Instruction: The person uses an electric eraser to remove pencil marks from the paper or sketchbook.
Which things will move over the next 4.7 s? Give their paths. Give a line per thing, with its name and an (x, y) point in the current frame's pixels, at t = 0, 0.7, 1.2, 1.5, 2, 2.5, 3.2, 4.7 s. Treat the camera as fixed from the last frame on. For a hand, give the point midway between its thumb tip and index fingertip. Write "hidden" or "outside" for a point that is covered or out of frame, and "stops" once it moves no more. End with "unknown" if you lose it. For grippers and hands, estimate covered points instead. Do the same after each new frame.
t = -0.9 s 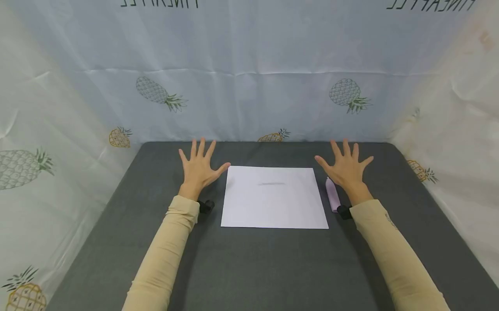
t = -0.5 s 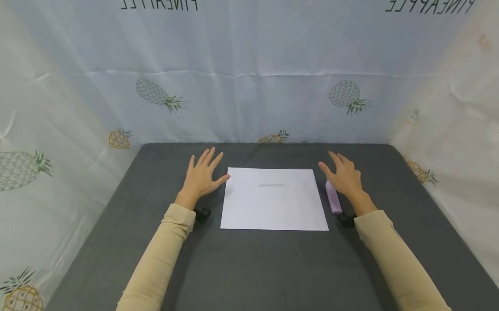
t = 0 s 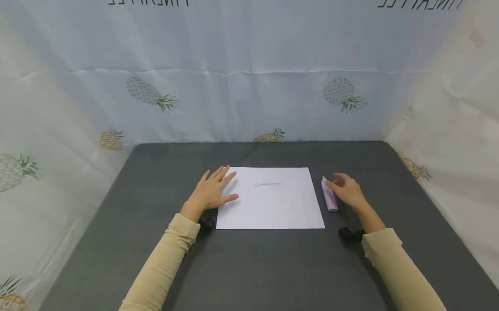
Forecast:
lilac electric eraser: (329, 194) (329, 194) (329, 195) (330, 192) (322, 192) (313, 192) (301, 194) (297, 192)
right hand: (332, 178) (331, 195) (330, 197) (332, 193) (319, 191) (306, 192) (295, 197) (291, 193)

